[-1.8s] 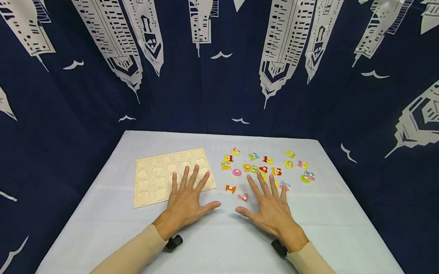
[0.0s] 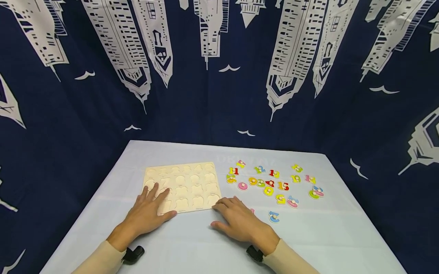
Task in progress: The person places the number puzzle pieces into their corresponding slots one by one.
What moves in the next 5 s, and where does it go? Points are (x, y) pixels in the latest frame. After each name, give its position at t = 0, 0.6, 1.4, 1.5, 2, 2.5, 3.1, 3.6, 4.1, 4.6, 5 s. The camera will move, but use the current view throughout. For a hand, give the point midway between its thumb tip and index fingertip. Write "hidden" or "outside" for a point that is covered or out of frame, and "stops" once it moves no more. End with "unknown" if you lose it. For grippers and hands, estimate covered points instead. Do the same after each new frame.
wooden number puzzle board: (182, 187) (195, 192) (209, 196) stops
pink number 0 piece: (243, 186) (243, 186) (243, 186) (243, 186) (243, 186) (249, 190) (223, 177) (187, 174) (180, 175) stops
left hand: (178, 201) (188, 204) (194, 207) (191, 206) (182, 207) stops
right hand: (217, 215) (229, 222) (247, 222) (249, 217) (255, 192) (255, 191) (226, 179) (192, 174) (184, 176) (183, 176) (196, 179)

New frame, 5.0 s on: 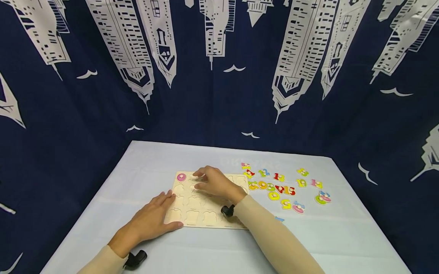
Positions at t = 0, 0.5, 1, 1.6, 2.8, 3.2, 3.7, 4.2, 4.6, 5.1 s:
orange number 1 piece: (261, 211) (261, 211) (259, 211) (259, 210) (209, 179) (195, 178) stops
right hand: (199, 182) (240, 195) (265, 212) (263, 211) (212, 181) (199, 178) (197, 177) (203, 178) (222, 182) (256, 198)

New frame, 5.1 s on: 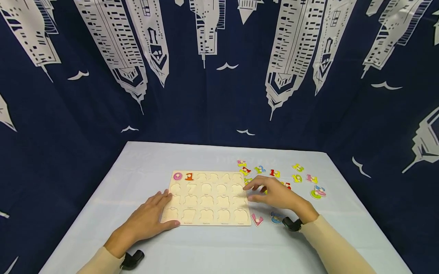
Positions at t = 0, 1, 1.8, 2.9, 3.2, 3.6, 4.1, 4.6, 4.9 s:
blue number 2 piece: (276, 218) (275, 218) (274, 217) (216, 182) (206, 178) (201, 177) stops
right hand: (251, 195) (279, 219) (278, 218) (222, 182) (211, 177) (206, 176) (205, 177) (211, 175) (222, 174)

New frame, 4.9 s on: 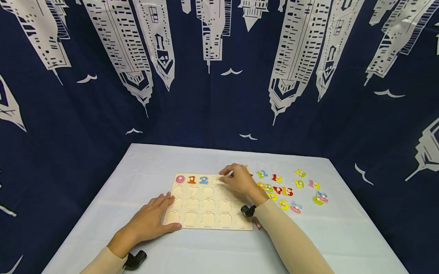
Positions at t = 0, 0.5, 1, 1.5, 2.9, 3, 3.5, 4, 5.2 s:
green number 3 piece: (268, 187) (268, 187) (269, 187) (269, 188) (248, 181) (243, 181) (219, 181) (215, 181) (216, 180)
right hand: (225, 177) (248, 179) (267, 183) (271, 188) (253, 180) (248, 180) (224, 181) (219, 180) (230, 180)

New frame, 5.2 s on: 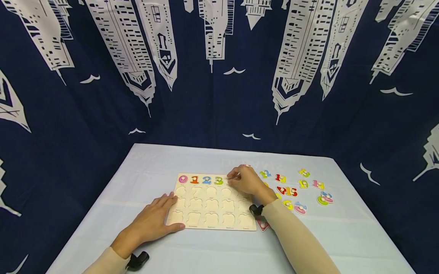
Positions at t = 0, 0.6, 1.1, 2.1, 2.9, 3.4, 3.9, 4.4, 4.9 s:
red number 4 piece: (281, 190) (281, 190) (281, 190) (279, 186) (244, 182) (230, 181) stops
right hand: (233, 180) (264, 180) (282, 187) (282, 187) (247, 181) (234, 181) (235, 181) (248, 184) (278, 196)

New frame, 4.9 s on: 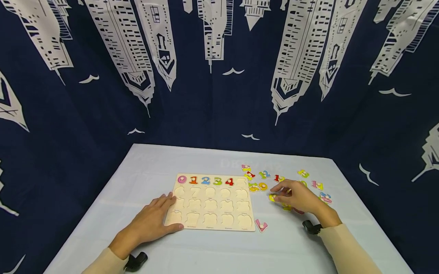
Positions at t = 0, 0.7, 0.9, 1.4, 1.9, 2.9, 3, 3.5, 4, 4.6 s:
yellow number 5 piece: (287, 207) (286, 206) (285, 205) (273, 196) (253, 186) (240, 182) stops
right hand: (277, 197) (288, 206) (287, 204) (274, 194) (257, 186) (245, 182) (246, 182) (246, 182) (246, 182) (251, 178)

